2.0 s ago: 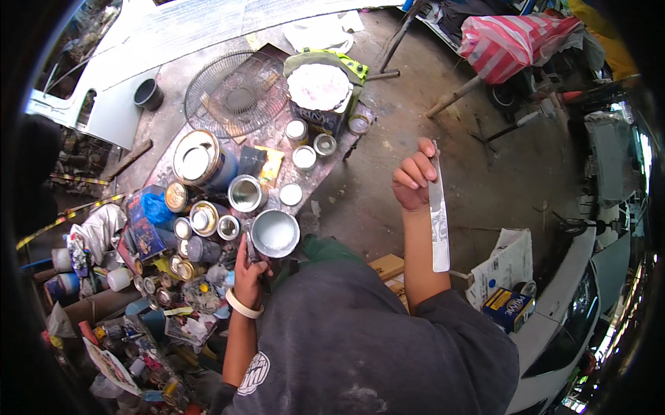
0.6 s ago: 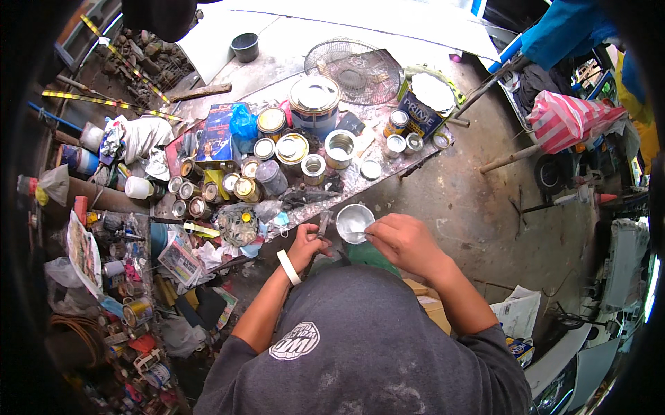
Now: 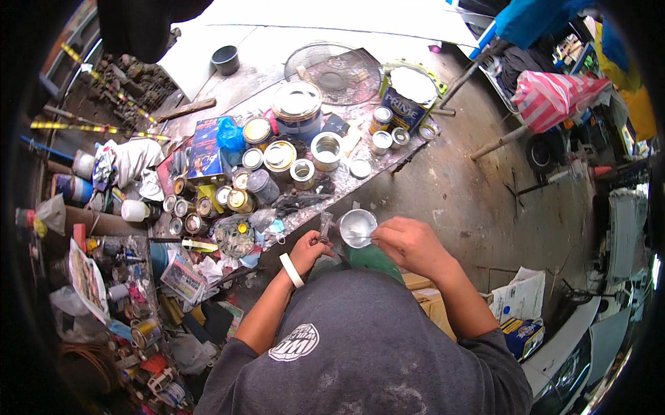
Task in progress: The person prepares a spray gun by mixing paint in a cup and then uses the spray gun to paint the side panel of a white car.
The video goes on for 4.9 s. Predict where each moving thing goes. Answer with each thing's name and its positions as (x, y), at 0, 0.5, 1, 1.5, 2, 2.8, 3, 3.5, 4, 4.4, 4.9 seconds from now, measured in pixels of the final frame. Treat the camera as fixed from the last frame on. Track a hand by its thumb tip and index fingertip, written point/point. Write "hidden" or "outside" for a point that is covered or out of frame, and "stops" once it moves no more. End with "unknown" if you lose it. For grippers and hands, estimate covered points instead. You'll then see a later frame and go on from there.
spray gun with metal cup: (352, 228) (383, 228) (400, 220) (406, 220) (406, 219) (403, 222) (403, 224) (402, 225) (396, 225) (368, 235) (297, 273)
flat metal stirring stick: (366, 237) (411, 230) (443, 216) (448, 207) (447, 206) (444, 208) (445, 212) (443, 216) (431, 224) (392, 229) (285, 296)
left hand: (327, 247)/(327, 240) (356, 240)/(359, 233) (378, 234)/(381, 226) (382, 232)/(384, 225) (382, 232)/(384, 226) (378, 234)/(380, 228) (378, 235)/(380, 229) (377, 237)/(379, 230) (374, 243)/(375, 236) (354, 262)/(353, 252) (291, 304)/(290, 293)
right hand: (381, 238)/(381, 231) (421, 238)/(422, 232) (449, 224)/(453, 219) (454, 218)/(456, 211) (453, 216)/(454, 210) (451, 218)/(452, 212) (451, 220)/(451, 213) (450, 222)/(450, 215) (442, 225)/(441, 218) (406, 234)/(403, 230) (302, 294)/(293, 292)

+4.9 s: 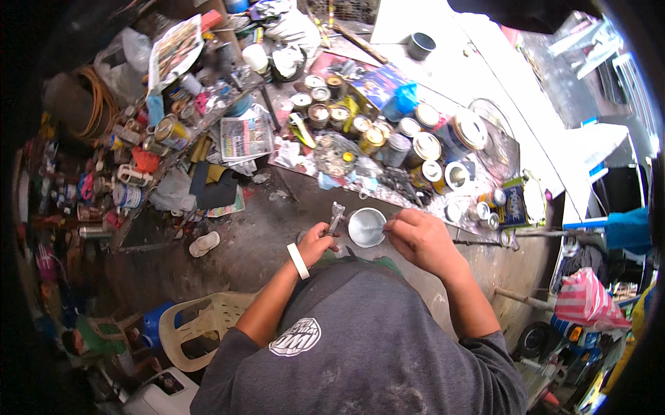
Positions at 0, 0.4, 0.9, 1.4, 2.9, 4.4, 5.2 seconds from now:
spray gun with metal cup: (362, 226) (309, 208) (280, 186) (268, 153) (245, 128) (372, 225) (461, 250)
flat metal stirring stick: (378, 228) (326, 209) (295, 174) (286, 140) (249, 131) hidden (478, 273)
left hand: (332, 241)/(337, 233) (284, 230)/(289, 223) (259, 209)/(263, 203) (248, 174)/(253, 168) (220, 139)/(228, 137) (343, 214)/(350, 214) (442, 239)/(445, 242)
right hand: (391, 239)/(391, 232) (313, 211)/(307, 202) (275, 168)/(266, 160) (260, 120)/(254, 113) (220, 100)/(219, 93) (410, 261)/(418, 255) (497, 303)/(497, 298)

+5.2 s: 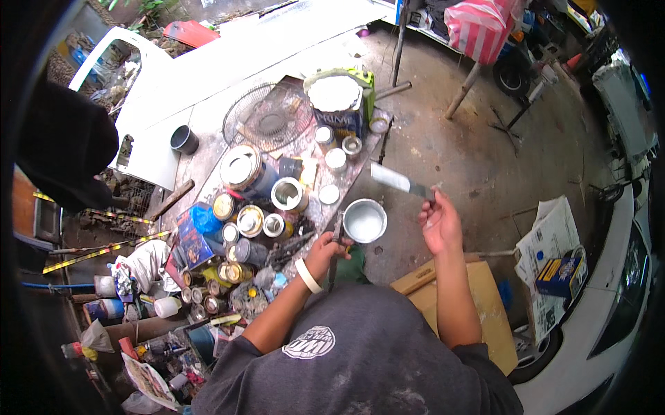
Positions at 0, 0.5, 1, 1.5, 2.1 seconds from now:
spray gun with metal cup: (359, 222) (324, 209) (290, 216) (349, 186) (497, 164)
flat metal stirring stick: (404, 184) (355, 113) (349, 116) hidden hidden
small round cup lid: (329, 194) (329, 194) (359, 181) (392, 167) (534, 149)
left hand: (338, 248)/(345, 240) (309, 228)/(313, 217) (285, 223)/(284, 214) (335, 197)/(339, 188) (489, 158)/(491, 160)
right hand: (437, 193)/(433, 188) (368, 102)/(374, 102) (327, 201)/(321, 191) (384, 174)/(391, 160) (531, 158)/(538, 143)

